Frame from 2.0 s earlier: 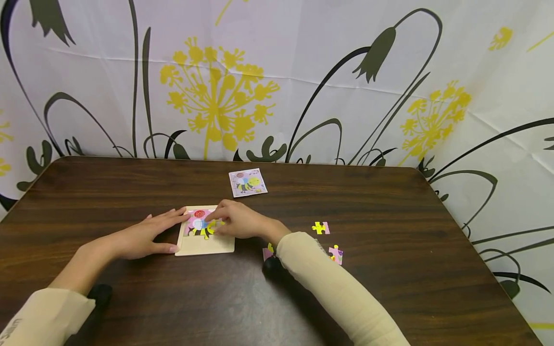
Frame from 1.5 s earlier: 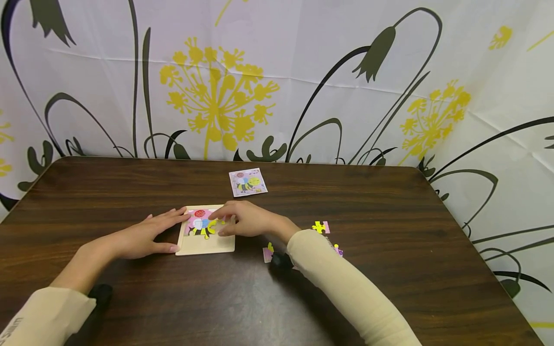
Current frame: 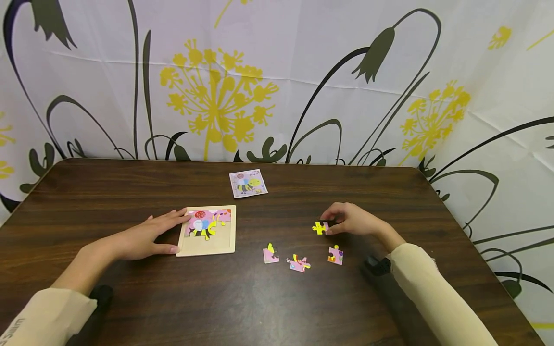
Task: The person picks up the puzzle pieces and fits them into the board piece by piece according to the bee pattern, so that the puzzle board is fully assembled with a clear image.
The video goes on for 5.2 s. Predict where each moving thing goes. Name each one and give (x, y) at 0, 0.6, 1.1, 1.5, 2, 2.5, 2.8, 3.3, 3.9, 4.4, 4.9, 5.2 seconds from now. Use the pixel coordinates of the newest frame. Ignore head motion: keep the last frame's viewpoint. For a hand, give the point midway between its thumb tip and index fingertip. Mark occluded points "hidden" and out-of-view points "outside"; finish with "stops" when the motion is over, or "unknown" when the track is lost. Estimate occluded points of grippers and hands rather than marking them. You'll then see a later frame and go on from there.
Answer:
yellow bee-face puzzle piece: (320, 228) (321, 228) (321, 229) (321, 229) (321, 228) (321, 227) (321, 226) (322, 226) (309, 218) (289, 213) (264, 215) (250, 215)
right hand: (312, 226) (313, 229) (313, 228) (313, 229) (314, 228) (315, 228) (315, 228) (315, 227) (303, 219) (282, 214) (259, 215) (245, 216)

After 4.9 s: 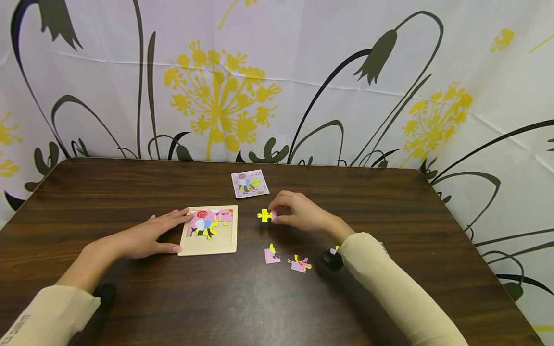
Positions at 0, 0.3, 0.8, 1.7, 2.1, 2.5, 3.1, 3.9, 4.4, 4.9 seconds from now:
yellow bee-face puzzle piece: (266, 215) (252, 215) (232, 219) (221, 226) stops
right hand: (261, 215) (247, 216) (228, 220) (218, 226) (218, 227) (218, 227) (220, 226) (216, 224) stops

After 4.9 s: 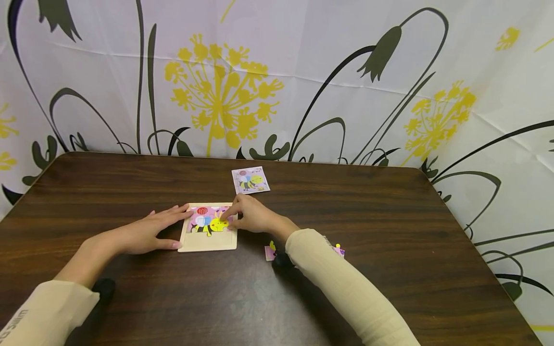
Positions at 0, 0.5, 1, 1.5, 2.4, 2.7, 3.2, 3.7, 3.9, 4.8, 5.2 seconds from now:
right hand: (215, 224) (216, 225) (226, 225) (253, 235) (267, 253) stops

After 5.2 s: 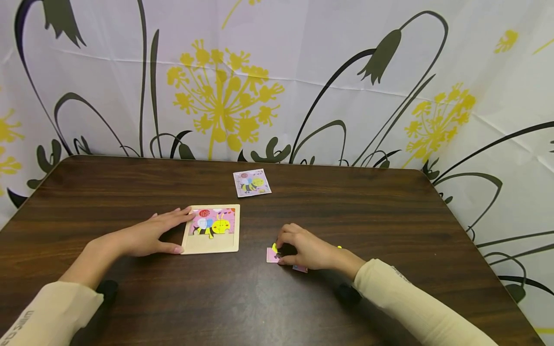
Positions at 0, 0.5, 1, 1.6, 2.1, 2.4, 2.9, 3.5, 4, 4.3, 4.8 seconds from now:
pink corner puzzle piece with bee tail: (274, 254) (272, 252) (271, 246) (261, 233) (240, 233) (226, 237) (206, 237) (196, 239) stops
right hand: (267, 254) (267, 252) (266, 246) (256, 233) (236, 233) (222, 235) (203, 235) (191, 238) stops

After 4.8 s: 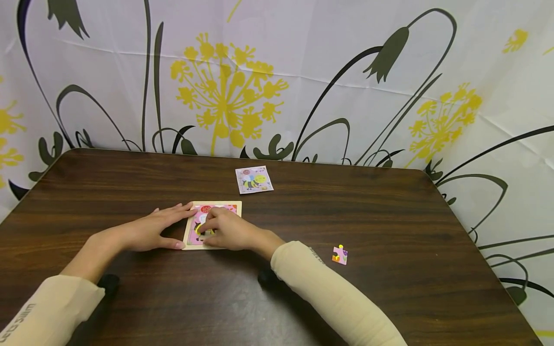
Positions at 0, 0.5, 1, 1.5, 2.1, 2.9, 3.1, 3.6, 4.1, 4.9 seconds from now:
right hand: (193, 237) (194, 240) (196, 242) (194, 242) (192, 240) (190, 238) (191, 237) (191, 237) (199, 238) (250, 234)

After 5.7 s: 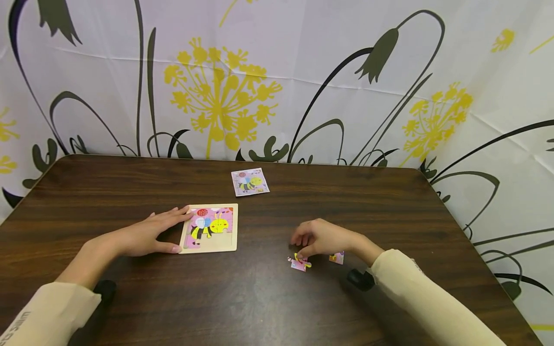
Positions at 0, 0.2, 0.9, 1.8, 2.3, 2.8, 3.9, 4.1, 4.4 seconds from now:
pink edge puzzle piece with yellow bee legs: (299, 262) (299, 262) (299, 262) (299, 262) (300, 263) (301, 264) (282, 253) (276, 248) (265, 245)
right hand: (284, 250) (291, 256) (293, 264) (293, 262) (294, 262) (295, 261) (276, 251) (270, 247) (260, 242)

